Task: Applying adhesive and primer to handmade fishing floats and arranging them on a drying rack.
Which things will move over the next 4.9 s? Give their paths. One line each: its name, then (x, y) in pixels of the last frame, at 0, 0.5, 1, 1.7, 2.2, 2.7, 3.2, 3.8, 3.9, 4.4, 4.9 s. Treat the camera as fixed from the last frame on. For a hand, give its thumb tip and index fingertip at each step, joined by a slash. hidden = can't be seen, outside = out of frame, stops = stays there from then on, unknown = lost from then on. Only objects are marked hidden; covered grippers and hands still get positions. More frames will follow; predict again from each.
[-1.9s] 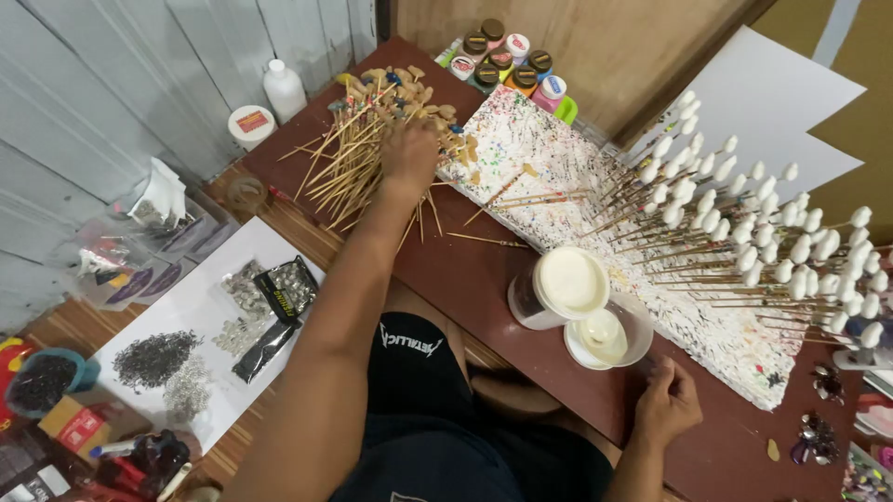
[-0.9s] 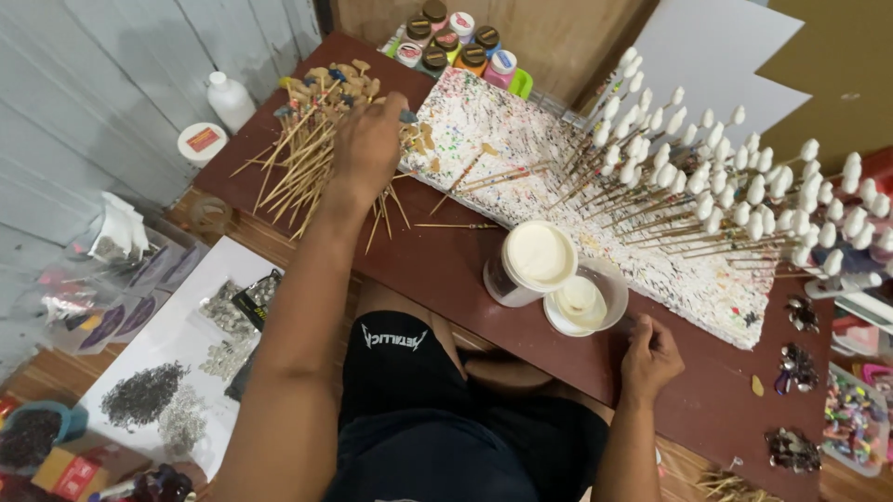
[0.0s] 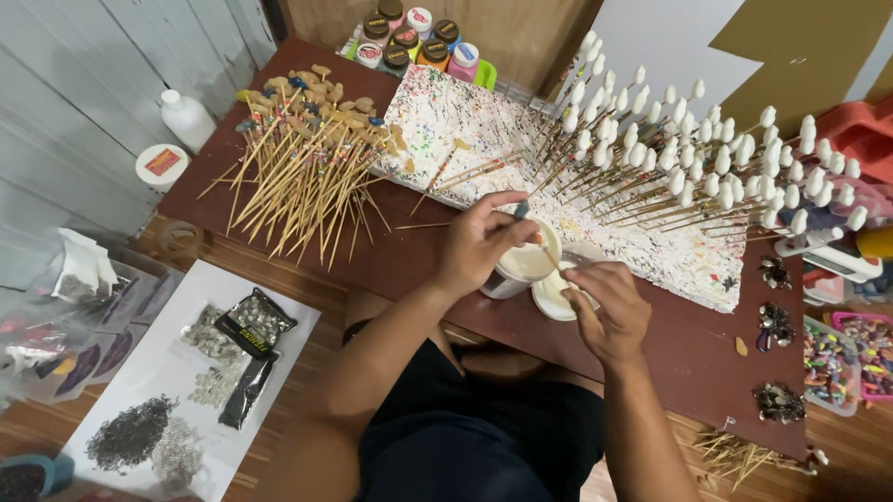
blue-gray fishing float on a skewer: (550, 255) (584, 243) (565, 235) (557, 238) (557, 236) (553, 233) (554, 228) (554, 228) (555, 228) (564, 236) (583, 276)
left hand: (533, 227)/(525, 195) (466, 209)/(473, 209) (478, 214)/(486, 215) (478, 213)/(486, 216) (480, 214)/(488, 216) (478, 214)/(487, 217) (479, 213)/(488, 217) (478, 214)/(487, 218) (480, 214)/(489, 217) (440, 238)/(462, 247) (555, 268)/(574, 252)
right hand: (560, 287)/(566, 271) (606, 244)/(606, 243) (573, 230)/(571, 232) (566, 232)/(566, 235) (563, 234)/(562, 235) (566, 228)/(563, 229) (565, 220)/(567, 232) (567, 221)/(563, 223) (565, 219)/(561, 222) (584, 232)/(581, 232) (603, 289)/(606, 285)

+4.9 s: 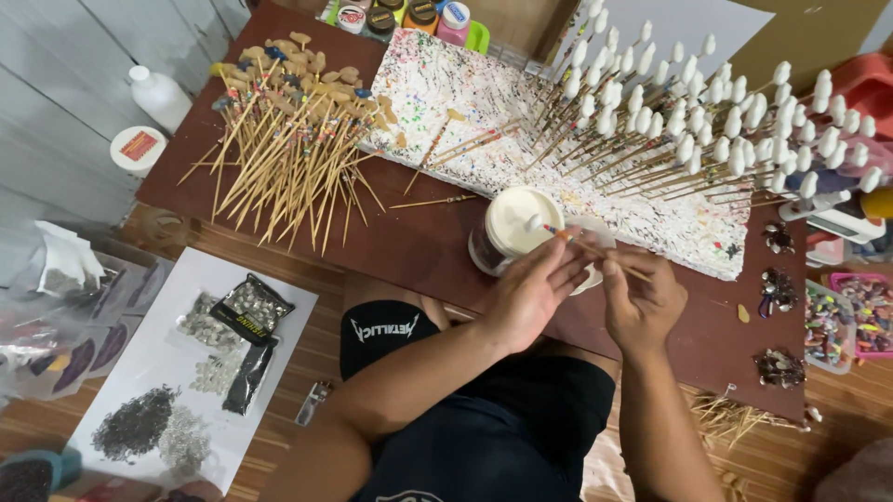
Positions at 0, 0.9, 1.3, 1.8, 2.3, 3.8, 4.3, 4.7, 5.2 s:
blue-gray fishing float on a skewer: (589, 248) (597, 238) (596, 237) (589, 235) (580, 242) (579, 241) (578, 240) (574, 238) (578, 232)
left hand: (560, 242)/(579, 224) (569, 257)/(581, 236) (571, 259)/(574, 231) (576, 258)/(577, 227) (573, 260)/(571, 229) (540, 269)/(556, 243) (476, 190)/(480, 179) (483, 198)/(491, 190) (484, 200)/(494, 192)
right hand: (610, 261)/(612, 257) (611, 255)/(592, 237) (607, 252)/(593, 238) (600, 255)/(585, 239) (591, 257)/(575, 239) (589, 250)/(579, 233) (596, 246)/(585, 242) (595, 241)/(584, 242) (603, 236)/(590, 242)

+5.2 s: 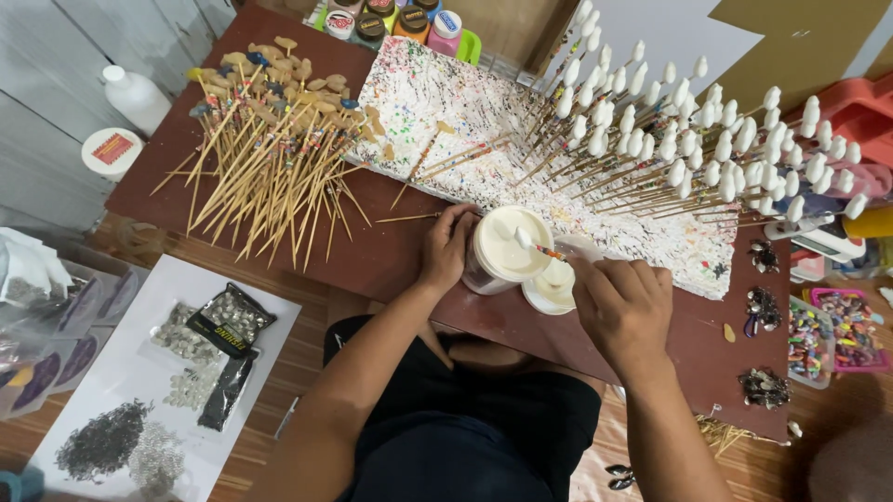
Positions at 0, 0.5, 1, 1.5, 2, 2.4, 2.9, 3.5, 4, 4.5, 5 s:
blue-gray fishing float on a skewer: (564, 258) (567, 258) (595, 267) (623, 265) (595, 285) (587, 285) (586, 286) (601, 289) (615, 301) (611, 298) (616, 304)
left hand: (469, 217)/(479, 209) (469, 218)/(480, 210) (469, 219)/(480, 212) (471, 221)/(481, 214) (472, 223)/(483, 216) (473, 223)/(483, 217) (473, 225)/(484, 216) (473, 224)/(484, 216) (471, 223)/(483, 217) (467, 227)/(475, 218) (445, 275)/(446, 271)
right hand: (589, 263)/(576, 268) (593, 265)/(575, 263) (590, 267)/(583, 260) (642, 269)/(638, 276) (606, 289)/(595, 289) (603, 288)/(590, 289) (601, 292)/(589, 290) (606, 292)/(605, 295) (614, 305)/(618, 299) (614, 304)/(615, 301) (618, 310)/(621, 305)

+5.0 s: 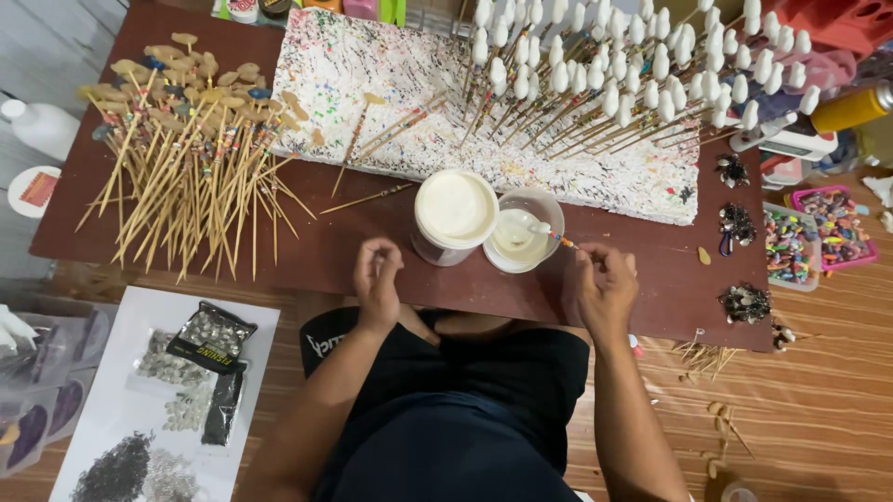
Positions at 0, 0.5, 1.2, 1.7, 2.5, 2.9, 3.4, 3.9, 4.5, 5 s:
blue-gray fishing float on a skewer: (576, 248) (587, 251) (581, 254) (581, 258) (708, 193) (691, 151) (678, 146) (676, 144) (668, 145) (663, 145)
left hand: (399, 252)/(399, 247) (493, 296)/(495, 289) (519, 300)/(522, 295) (529, 292)/(537, 294) (640, 227)/(633, 198) (628, 224)/(617, 194) stops
right hand: (580, 255)/(582, 249) (591, 259)/(590, 251) (586, 264)/(587, 261) (587, 270)/(586, 263) (691, 205)/(699, 199) (678, 157)/(684, 153) (668, 154)/(673, 150) (671, 151)/(675, 149) (663, 152)/(667, 149) (656, 153)/(659, 149)

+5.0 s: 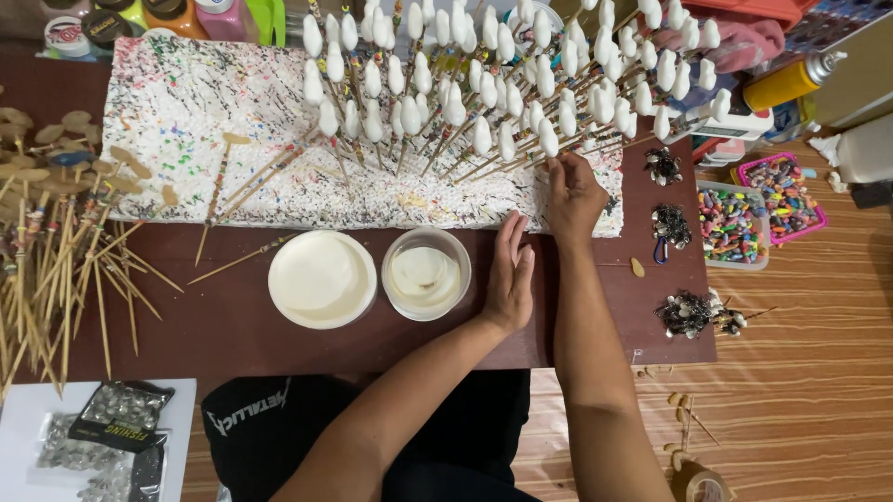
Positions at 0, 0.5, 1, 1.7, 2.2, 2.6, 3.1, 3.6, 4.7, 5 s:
tan fishing float on a skewer: (216, 197) (216, 197) (216, 197) (216, 197) (216, 197) (216, 197) (204, 186) (187, 205) (343, 266) (379, 262)
left hand: (526, 251)/(512, 215) (526, 251)/(513, 216) (526, 251)/(515, 216) (524, 301)/(515, 263) (293, 404)/(303, 368) (127, 308)/(118, 285) (169, 256)/(153, 243) (151, 298)/(134, 273) (203, 306)/(193, 272) (204, 298)/(211, 266)
right hand: (556, 163)/(558, 158) (556, 163)/(559, 159) (563, 172)/(575, 159) (564, 285)/(568, 276) (379, 352)/(378, 341) (202, 373)/(189, 354) (211, 312)/(207, 277) (209, 313)/(199, 281) (334, 333)/(328, 306) (326, 319)/(322, 302)

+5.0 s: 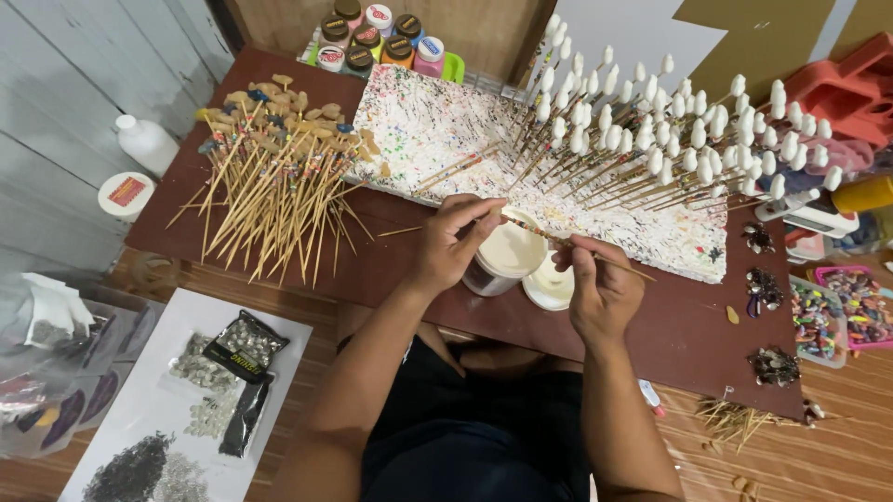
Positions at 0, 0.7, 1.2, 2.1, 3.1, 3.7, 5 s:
tan fishing float on a skewer: (572, 244) (585, 244) (559, 238) (563, 236) (568, 235) (563, 235) (563, 274)
left hand: (497, 220)/(505, 202) (449, 223)/(463, 211) (454, 222)/(473, 223) (456, 223)/(474, 225) (456, 225)/(474, 228) (432, 234)/(448, 232) (549, 262)/(565, 252)
right hand: (578, 252)/(574, 241) (585, 240)/(575, 241) (548, 232)/(557, 254) (556, 228)/(556, 248) (559, 226)/(558, 250) (560, 227)/(553, 242) (589, 314)/(585, 290)

